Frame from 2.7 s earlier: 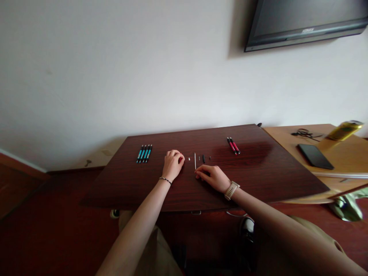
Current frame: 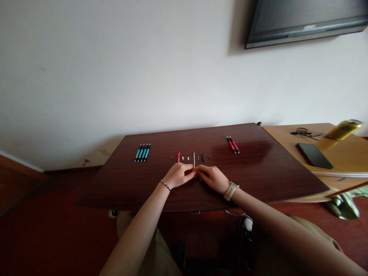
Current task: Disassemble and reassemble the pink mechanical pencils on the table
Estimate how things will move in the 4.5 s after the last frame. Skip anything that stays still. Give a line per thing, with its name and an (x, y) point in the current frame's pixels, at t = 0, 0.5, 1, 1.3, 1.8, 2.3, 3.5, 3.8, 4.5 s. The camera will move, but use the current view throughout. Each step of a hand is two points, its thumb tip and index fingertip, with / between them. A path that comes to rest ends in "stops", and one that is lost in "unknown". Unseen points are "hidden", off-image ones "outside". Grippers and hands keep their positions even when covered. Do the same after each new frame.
left hand: (196, 174)/(191, 177) (196, 174)/(192, 176) (196, 173)/(191, 177) (196, 173)/(192, 177) (172, 156)/(175, 153) (182, 159)/(184, 155) (177, 165)/(184, 153) (178, 165)/(185, 153) (181, 165)/(186, 154)

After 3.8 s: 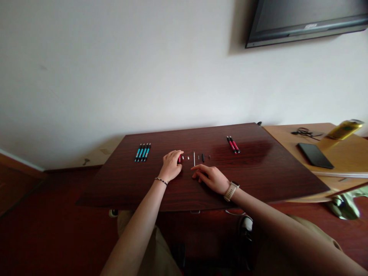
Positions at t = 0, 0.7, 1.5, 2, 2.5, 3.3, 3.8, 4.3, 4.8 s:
pink pencil barrel: (179, 159) (183, 159) (183, 159) (181, 157) (186, 158) (188, 157) (181, 153) (181, 159) (180, 159)
left hand: (178, 165)/(185, 153) (181, 165)/(186, 153) (186, 164)/(186, 153) (184, 161)/(183, 148) (189, 164)/(189, 147) (190, 164)/(189, 147) (184, 160)/(183, 144) (182, 163)/(185, 149) (180, 163)/(185, 150)
right hand: (198, 173)/(192, 171) (198, 173)/(192, 171) (198, 173)/(192, 171) (198, 173)/(192, 170) (200, 171)/(194, 162) (201, 171)/(195, 161) (200, 170)/(194, 161) (200, 169)/(195, 162) (202, 166)/(198, 159)

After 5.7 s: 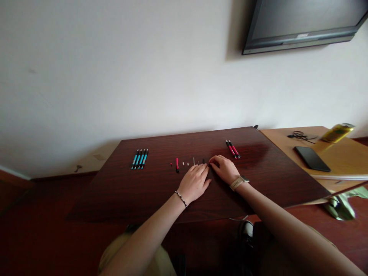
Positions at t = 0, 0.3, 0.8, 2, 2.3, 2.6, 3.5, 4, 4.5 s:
black pencil grip: (204, 161) (203, 165) (201, 167) (205, 167) (209, 169) (209, 169) (206, 169) stops
left hand: (211, 180)/(212, 169) (207, 185)/(209, 174) (211, 187)/(213, 176) stops
right hand: (213, 163)/(210, 163) (214, 163)/(212, 162) (211, 161)/(208, 161) (213, 165)/(211, 163) (213, 163)/(211, 158) (213, 165)/(210, 159) (211, 164)/(207, 159) (209, 166)/(204, 160) (209, 168)/(202, 161)

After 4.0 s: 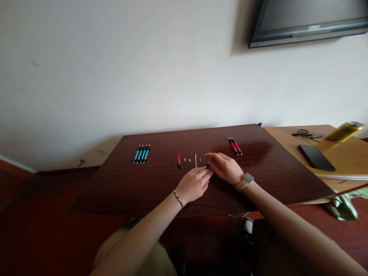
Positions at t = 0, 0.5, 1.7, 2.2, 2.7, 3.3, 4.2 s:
black pencil grip: (208, 167) (208, 167) hidden (204, 165) (201, 164) (202, 166) (198, 165)
left hand: (209, 180)/(216, 175) (209, 180)/(216, 174) (207, 175)/(215, 171) (202, 169)/(207, 166) (202, 167)/(204, 166) (203, 168)/(206, 166) (202, 166)/(202, 167)
right hand: (211, 162)/(205, 156) (211, 164)/(204, 157) (210, 160)/(206, 161) (207, 163)/(204, 160) (206, 164)/(207, 166) (206, 162)/(211, 173) (205, 166)/(206, 169)

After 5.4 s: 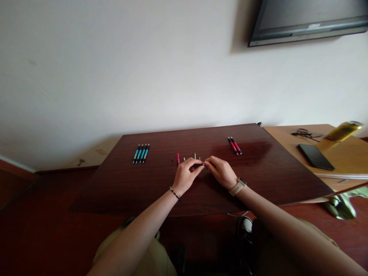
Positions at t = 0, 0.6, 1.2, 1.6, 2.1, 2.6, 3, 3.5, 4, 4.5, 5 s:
thin white inner tube: (195, 156) (195, 156) (195, 156) (195, 156) (195, 156) (195, 156) (195, 156) (195, 156) (195, 156) (197, 163) (199, 173)
black pencil grip: (198, 165) (198, 164) (197, 163) (198, 164) (200, 167) (204, 165) (205, 164) (205, 165) (212, 159) (215, 160) (214, 162)
left hand: (204, 166)/(204, 165) (203, 165)/(202, 165) (202, 164)/(202, 163) (203, 165)/(203, 165) (205, 168)/(206, 166) (204, 167)/(206, 165) (203, 166)/(205, 164) (204, 168)/(203, 166) (201, 168)/(202, 165) (204, 184)/(204, 174) (206, 199)/(207, 187)
right hand: (206, 164)/(206, 168) (208, 161)/(208, 168) (207, 166)/(206, 155) (207, 165)/(206, 159) (207, 164)/(205, 156) (209, 160)/(207, 155) (210, 159)/(207, 155) (210, 157)/(207, 156) (213, 153)/(212, 158) (216, 154)/(217, 160) (214, 156)/(216, 161)

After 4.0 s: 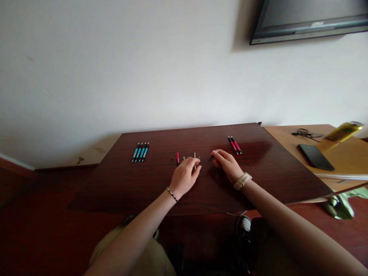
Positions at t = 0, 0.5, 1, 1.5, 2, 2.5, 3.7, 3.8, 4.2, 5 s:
thin white inner tube: (195, 155) (196, 162) (198, 172) (201, 168) (200, 169) (200, 169) (201, 169) (201, 169) (201, 168) (200, 164)
black pencil grip: (212, 158) (215, 160) (213, 162) (213, 161) (213, 161) (214, 161) (213, 161) (213, 161) (213, 161) (203, 153)
left hand: (201, 168)/(201, 164) (203, 183)/(204, 173) (205, 198)/(206, 186) (209, 192)/(209, 183) (210, 191)/(209, 182) (210, 192)/(209, 183) (210, 192)/(209, 182) (210, 191)/(209, 182) (209, 191)/(209, 182) (207, 184)/(207, 177)
right hand: (212, 153)/(212, 158) (216, 153)/(216, 159) (214, 156)/(215, 160) (214, 155)/(215, 159) (215, 155)/(215, 160) (215, 155)/(215, 159) (214, 155)/(215, 160) (214, 155)/(215, 160) (214, 155)/(215, 160) (205, 150)/(203, 151)

